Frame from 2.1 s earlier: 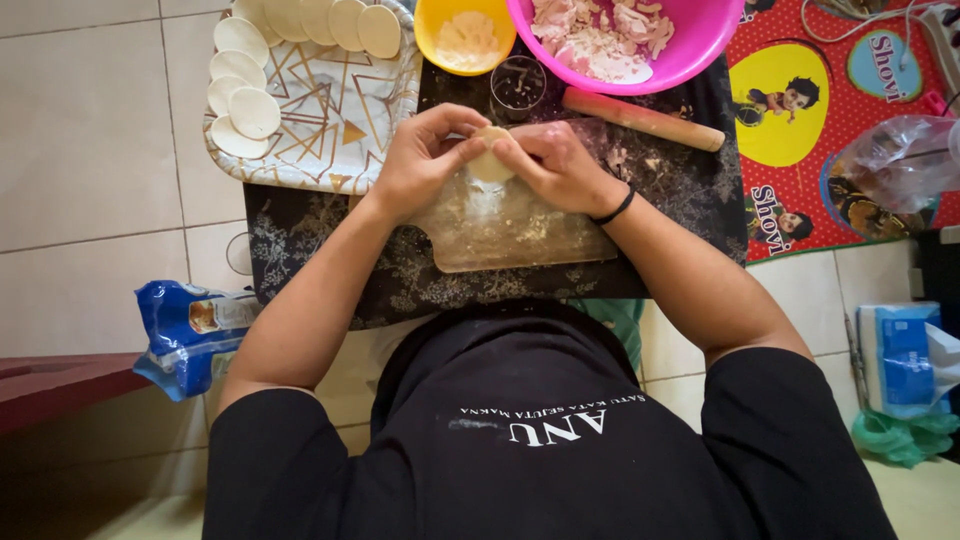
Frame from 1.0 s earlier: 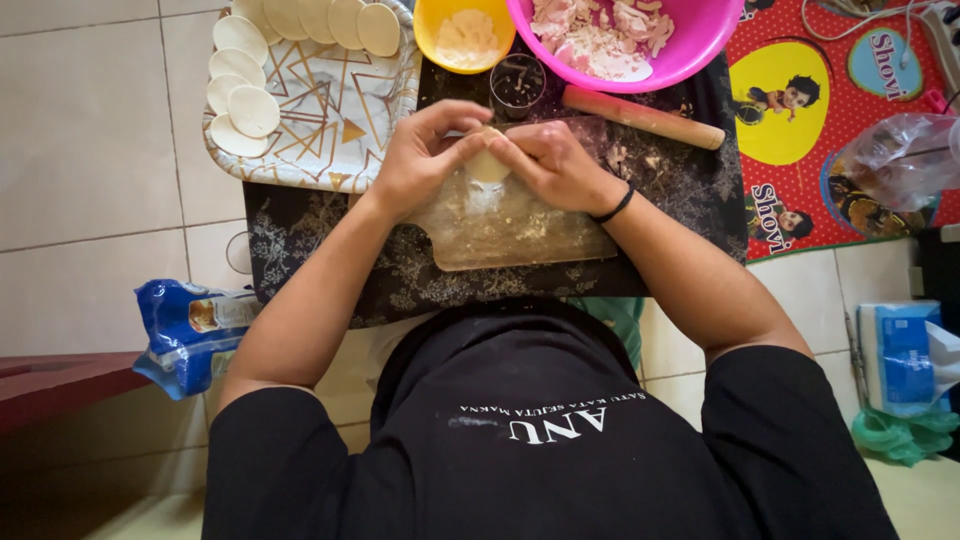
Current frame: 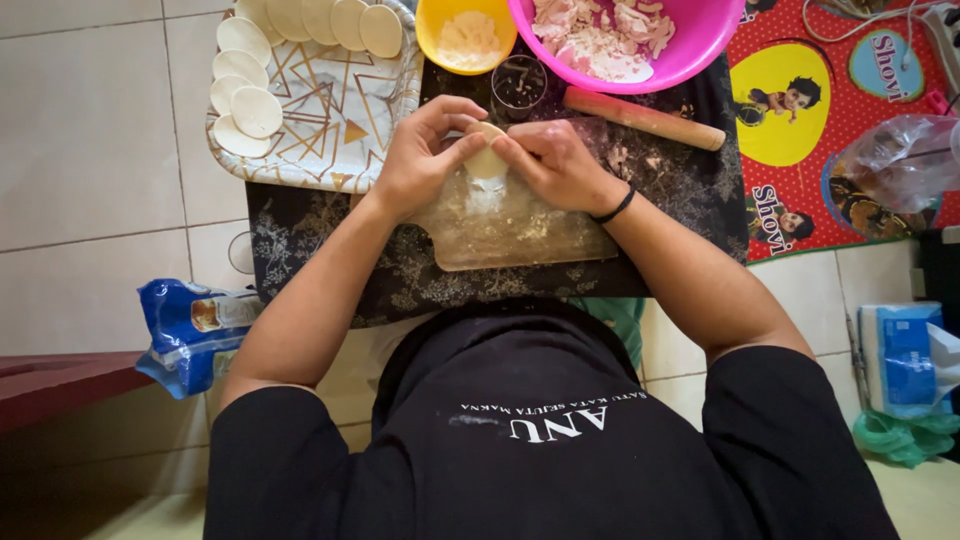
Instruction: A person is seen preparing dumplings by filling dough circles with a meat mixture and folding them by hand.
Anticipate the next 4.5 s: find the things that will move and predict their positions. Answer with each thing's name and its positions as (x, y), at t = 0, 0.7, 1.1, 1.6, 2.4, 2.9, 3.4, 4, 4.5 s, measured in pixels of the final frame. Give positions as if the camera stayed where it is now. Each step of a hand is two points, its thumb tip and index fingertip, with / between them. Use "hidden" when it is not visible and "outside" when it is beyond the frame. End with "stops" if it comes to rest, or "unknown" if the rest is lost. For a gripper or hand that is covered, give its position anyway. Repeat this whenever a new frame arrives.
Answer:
left hand: (490, 140)/(487, 113) (493, 145)/(492, 128) (494, 144)/(495, 129) (492, 141)/(490, 126) (490, 150)/(489, 138) (494, 148)/(493, 127) (492, 154)/(491, 127) (491, 153)/(487, 123) (489, 146)/(488, 119)

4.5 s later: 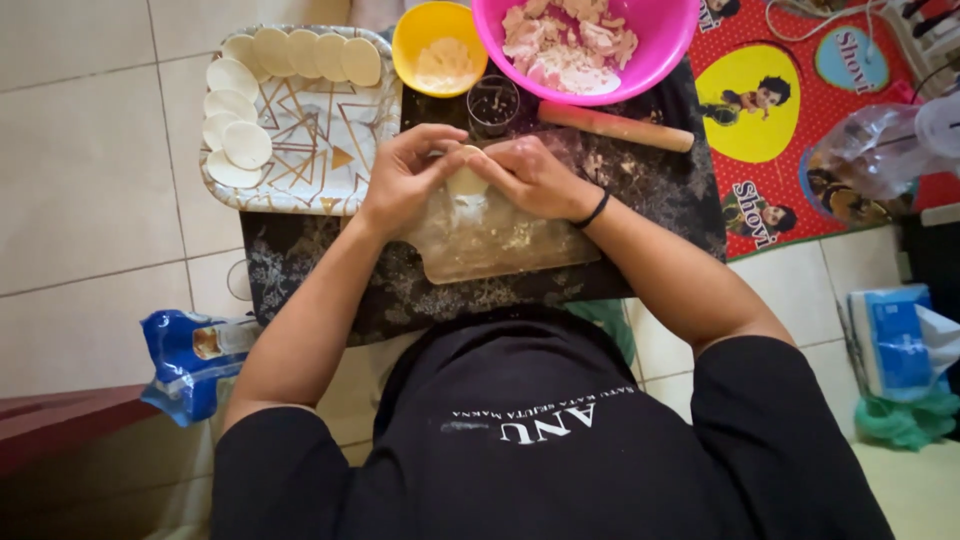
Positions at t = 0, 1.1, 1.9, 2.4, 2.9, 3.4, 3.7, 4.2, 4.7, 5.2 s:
left hand: (469, 160)/(467, 134) (464, 163)/(456, 136) (465, 163)/(458, 140) (469, 167)/(466, 154) (469, 166)/(469, 147) (468, 159)/(467, 132) (469, 162)/(466, 147) (469, 158)/(469, 129) (469, 159)/(466, 129) (465, 160)/(462, 142)

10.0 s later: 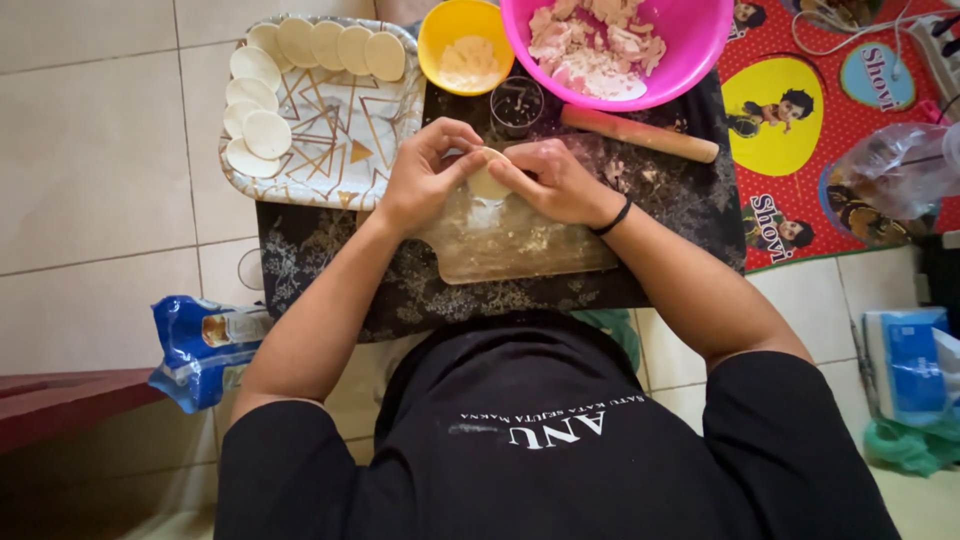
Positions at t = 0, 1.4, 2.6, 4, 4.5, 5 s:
left hand: (486, 159)/(483, 140) (490, 157)/(491, 142) (490, 159)/(486, 144) (497, 165)/(490, 132) (504, 174)/(494, 143) (506, 170)/(495, 150)
right hand: (494, 166)/(523, 192) (492, 170)/(516, 193) (490, 172)/(525, 195) (476, 189)/(515, 193) (479, 190)/(510, 195) (485, 181)/(515, 196)

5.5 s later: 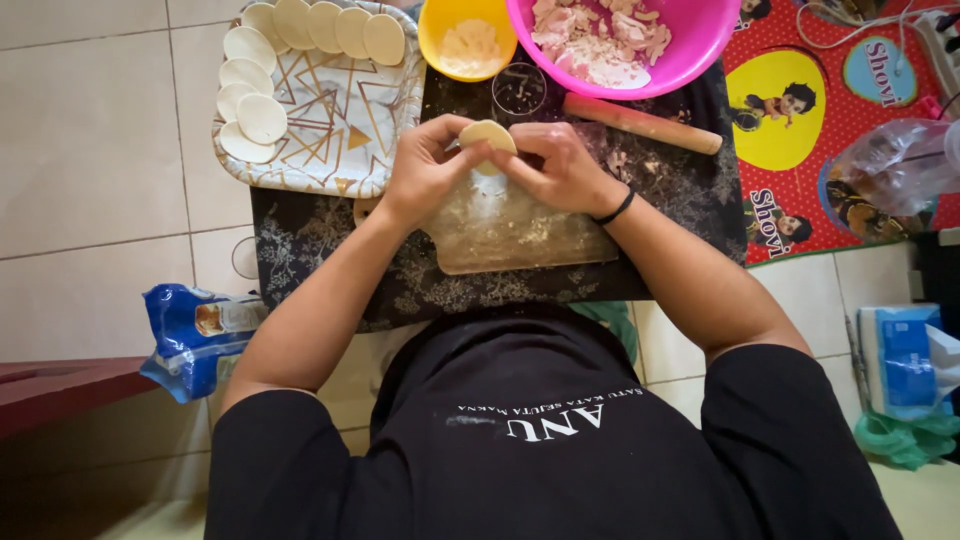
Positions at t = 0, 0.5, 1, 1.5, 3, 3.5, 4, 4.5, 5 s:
left hand: (497, 148)/(490, 133) (489, 141)/(489, 143) (488, 142)/(487, 136) (499, 156)/(493, 142) (494, 150)/(488, 141) (488, 141)/(479, 133) (493, 141)/(485, 120) (482, 133)/(481, 132) (485, 134)/(488, 136)

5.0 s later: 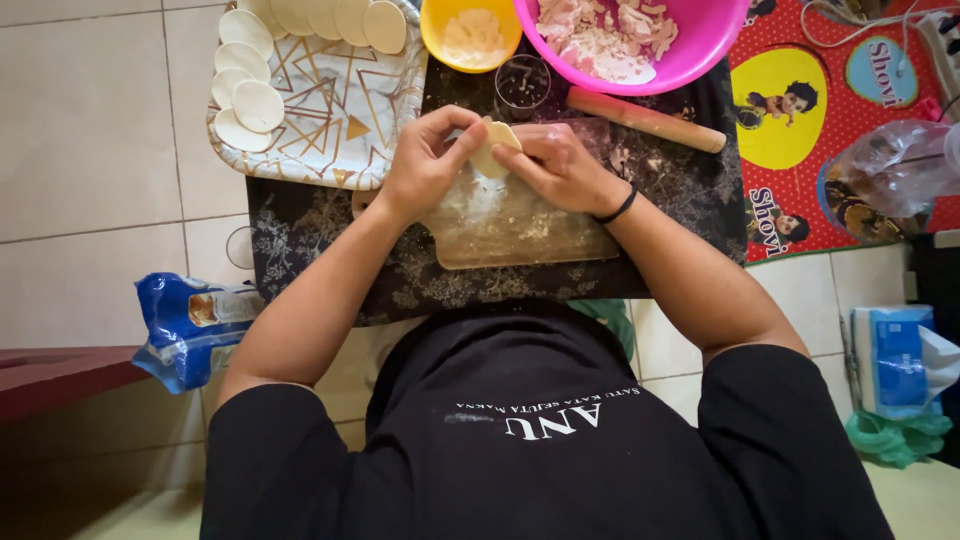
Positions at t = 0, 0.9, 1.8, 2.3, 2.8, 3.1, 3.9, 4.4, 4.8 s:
left hand: (485, 131)/(488, 133) (491, 142)/(488, 140) (507, 157)/(491, 139) (483, 130)/(487, 133) (496, 145)/(494, 136) (497, 146)/(494, 135) stops
right hand: (492, 152)/(516, 179) (478, 169)/(520, 178) (485, 163)/(512, 178) (498, 151)/(518, 177) (489, 157)/(519, 183) (489, 158)/(525, 182) (476, 175)/(513, 184) (473, 169)/(515, 180) (478, 166)/(519, 179)

